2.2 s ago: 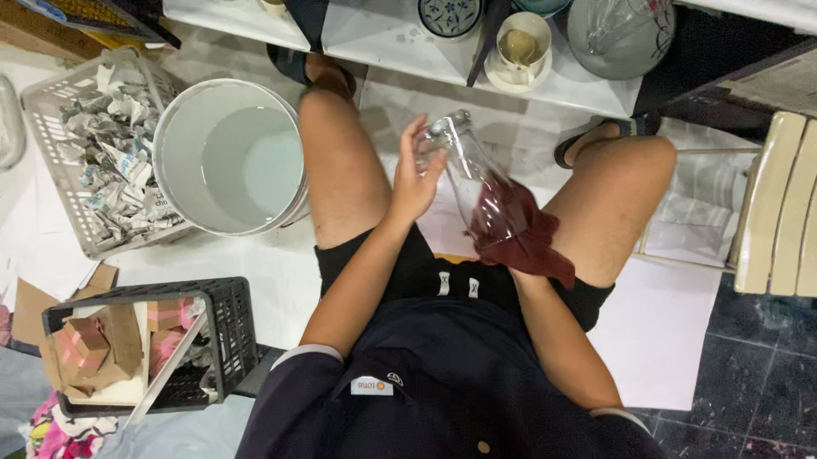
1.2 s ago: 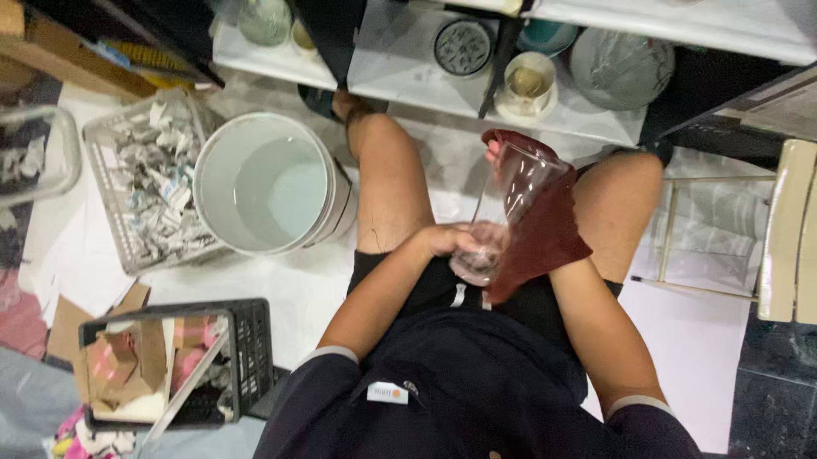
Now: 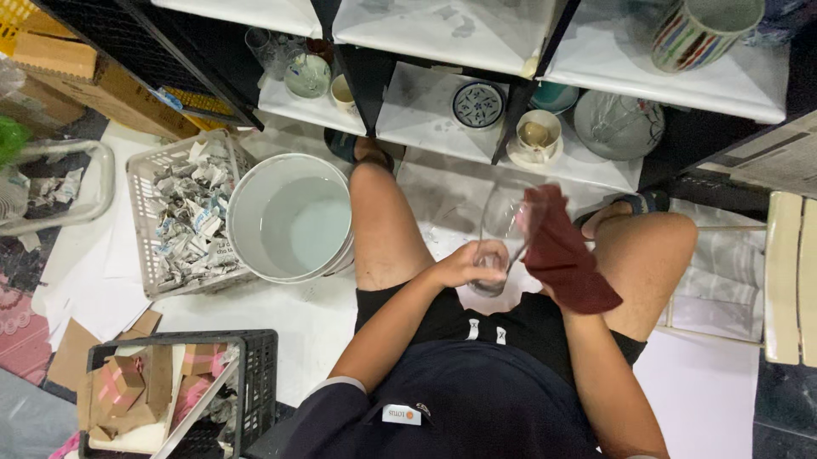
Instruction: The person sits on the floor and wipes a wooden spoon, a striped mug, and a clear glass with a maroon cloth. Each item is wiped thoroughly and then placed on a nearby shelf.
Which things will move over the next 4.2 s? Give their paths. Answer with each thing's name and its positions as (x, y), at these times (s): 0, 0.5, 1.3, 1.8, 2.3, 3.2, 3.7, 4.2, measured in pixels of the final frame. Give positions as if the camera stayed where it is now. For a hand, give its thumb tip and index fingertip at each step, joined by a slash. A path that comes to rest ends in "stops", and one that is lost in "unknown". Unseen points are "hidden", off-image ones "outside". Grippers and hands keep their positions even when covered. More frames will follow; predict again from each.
clear tall glass: (503, 236) (500, 224) (529, 253) (516, 225) (524, 246) (525, 270) (527, 271) (500, 238)
maroon cloth: (564, 252) (560, 260) (551, 242) (552, 236) (562, 283) (544, 279) (542, 279) (512, 250)
left hand: (501, 280)/(501, 272) (495, 263)/(512, 254) (512, 295)/(518, 293) (501, 257)/(490, 227) (490, 228)/(495, 201) (494, 251)/(504, 230) (493, 255)/(507, 234) (462, 193)/(485, 195)
right hand: (548, 227)/(547, 195) (545, 231)/(560, 195) (528, 227)/(511, 199) (515, 243)/(539, 193) (536, 270)/(515, 257) (509, 266)/(498, 252) (508, 268)/(499, 253) (509, 218)/(490, 203)

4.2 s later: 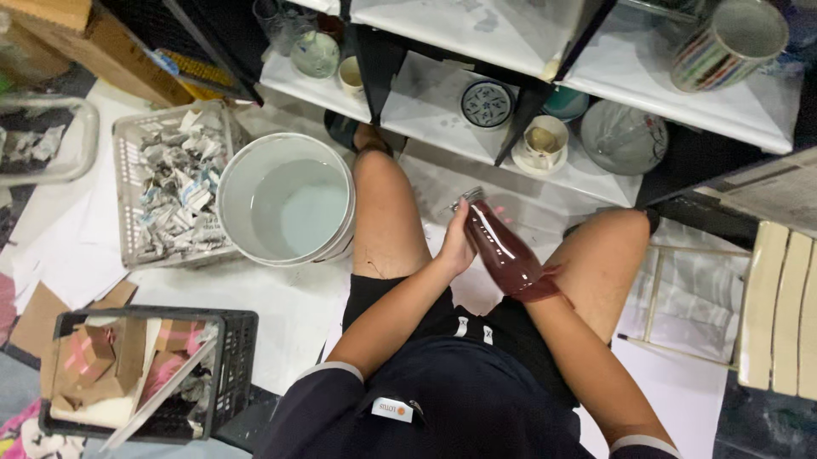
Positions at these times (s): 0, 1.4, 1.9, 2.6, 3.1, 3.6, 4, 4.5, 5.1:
clear tall glass: (498, 245) (486, 245) (475, 253) (473, 246) (485, 276) (472, 240) (505, 232) (453, 176) (426, 124)
maroon cloth: (511, 258) (494, 262) (493, 281) (587, 238) (500, 237) (533, 261) (555, 253) (539, 244) (514, 222)
left hand: (464, 198)/(486, 202) (478, 224)/(494, 216) (457, 229)/(480, 218) (438, 205)/(488, 216) (454, 222)/(494, 229) (435, 207)/(483, 210) (490, 253)/(475, 202) (447, 205)/(448, 152) (437, 117)/(425, 92)
right hand: (509, 226)/(492, 210) (499, 231)/(489, 217) (474, 263)/(462, 247) (523, 250)/(532, 197) (476, 246)/(464, 202) (502, 282)/(501, 238) (559, 229)/(529, 223) (545, 217)/(511, 213) (496, 222)/(483, 188)

